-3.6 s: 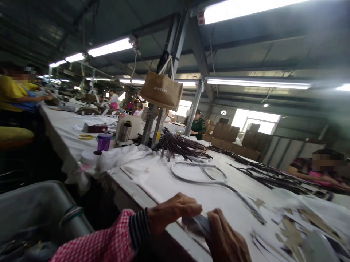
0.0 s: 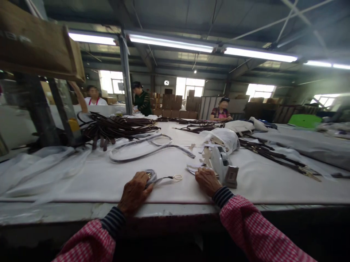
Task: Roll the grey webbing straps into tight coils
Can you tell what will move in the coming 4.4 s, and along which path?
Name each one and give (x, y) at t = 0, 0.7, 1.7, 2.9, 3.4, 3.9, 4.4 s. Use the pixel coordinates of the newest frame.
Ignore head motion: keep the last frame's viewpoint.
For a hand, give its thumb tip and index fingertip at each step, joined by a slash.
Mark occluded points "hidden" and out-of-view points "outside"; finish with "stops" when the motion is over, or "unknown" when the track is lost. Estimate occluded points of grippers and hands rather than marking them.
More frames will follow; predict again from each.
grey sleeved strap with gold clasp: (151, 177) (145, 185) (163, 173) (157, 188) (158, 179) (163, 204) (182, 216)
white and brown paper strip: (192, 170) (166, 187) (161, 182) hidden hidden hidden hidden
left hand: (151, 183)/(149, 184) (147, 170)/(153, 172) (164, 173)/(159, 178) (160, 178)/(162, 177) (161, 192)/(160, 187) (167, 210)/(169, 208) (188, 221)/(184, 219)
right hand: (200, 179)/(197, 178) (175, 188)/(176, 194) (166, 190)/(159, 194) (159, 184)/(161, 180) (157, 184)/(159, 185) (169, 203)/(168, 205) (193, 213)/(192, 218)

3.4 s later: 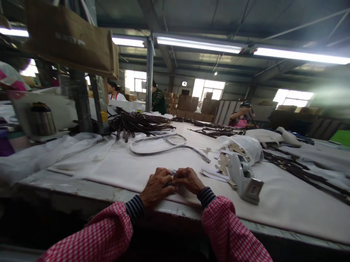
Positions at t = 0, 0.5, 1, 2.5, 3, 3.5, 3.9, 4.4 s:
grey sleeved strap with gold clasp: (173, 177) (181, 203) (202, 219) (188, 178) (186, 177) (185, 176) (183, 175) (211, 197)
white and brown paper strip: hidden hidden hidden (188, 182) (186, 182) (186, 179) (186, 175) (215, 199)
left hand: (176, 190)/(175, 185) (185, 210)/(187, 208) (209, 227)/(204, 223) (187, 184)/(185, 185) (186, 184)/(184, 184) (187, 180)/(184, 180) (188, 178)/(182, 177) (220, 202)/(210, 203)
right hand: (172, 181)/(174, 183) (188, 203)/(186, 205) (214, 219)/(213, 225) (267, 178)/(263, 184) (260, 177)/(261, 181) (268, 181)/(266, 185) (265, 192)/(268, 200) (240, 205)/(242, 217)

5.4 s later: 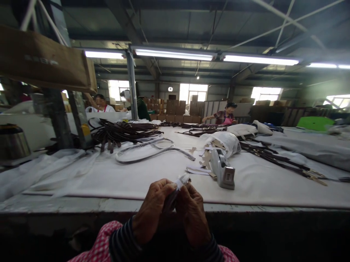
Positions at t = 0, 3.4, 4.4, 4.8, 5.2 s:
grey sleeved strap with gold clasp: (153, 154) (150, 187) (211, 203) (196, 180) (188, 180)
left hand: (178, 183)/(176, 194) (111, 180)/(116, 181) (202, 222)/(194, 227) (175, 188)/(170, 198) (161, 187)/(158, 198)
right hand: (180, 185)/(180, 192) (226, 161)/(213, 146) unknown

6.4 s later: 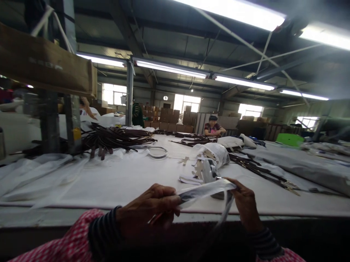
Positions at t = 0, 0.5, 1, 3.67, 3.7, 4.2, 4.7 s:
grey sleeved strap with gold clasp: (202, 191) (155, 208) (168, 237) (132, 229) (133, 231) (139, 205) (142, 168)
left hand: (181, 193)/(177, 210) (153, 157)/(154, 157) (151, 239)/(155, 239) (137, 241)/(122, 241) (138, 239)/(120, 242) (138, 178)/(137, 201) (148, 163)/(149, 166)
right hand: (224, 184)/(222, 179) (160, 241)/(155, 253) (183, 246)/(184, 240) (144, 205)/(151, 214) (145, 200)/(150, 210) (150, 205)/(145, 198) (139, 207)/(127, 220)

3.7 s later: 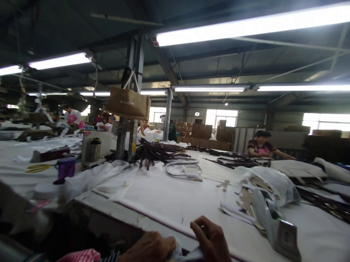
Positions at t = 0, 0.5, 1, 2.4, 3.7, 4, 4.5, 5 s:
grey sleeved strap with gold clasp: (178, 252) (186, 223) (187, 184) (198, 250) (181, 252) (180, 205) (181, 211) (181, 213)
left hand: outside/(168, 259) (187, 194)/(188, 218) (194, 181)/(194, 184) (198, 227)/outside (177, 216)/(179, 237) (188, 218)/(187, 205) (176, 224)/(178, 215) (175, 221)/(180, 216)
right hand: (189, 220)/(193, 235) (196, 228)/(188, 218) (185, 226)/(173, 237) outside/(202, 247) (189, 257)/(184, 238) (192, 205)/(187, 206) (186, 223)/(182, 213) (184, 218)/(181, 213)

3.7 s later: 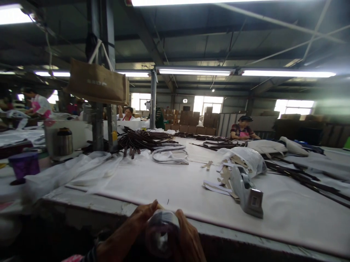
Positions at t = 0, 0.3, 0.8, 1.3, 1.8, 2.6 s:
grey sleeved strap with gold clasp: (162, 231) (162, 189) (166, 193) (166, 195) (165, 193) (167, 190)
left hand: (158, 200)/(161, 218) (169, 201)/(169, 188) (161, 206)/(163, 197) (160, 203)/(166, 198) (155, 196)/(162, 192) (166, 198)/(168, 198)
right hand: (171, 233)/(166, 218) (174, 187)/(170, 189) (170, 203)/(167, 195) (169, 199)/(166, 195) (171, 202)/(169, 193) (173, 186)/(172, 186)

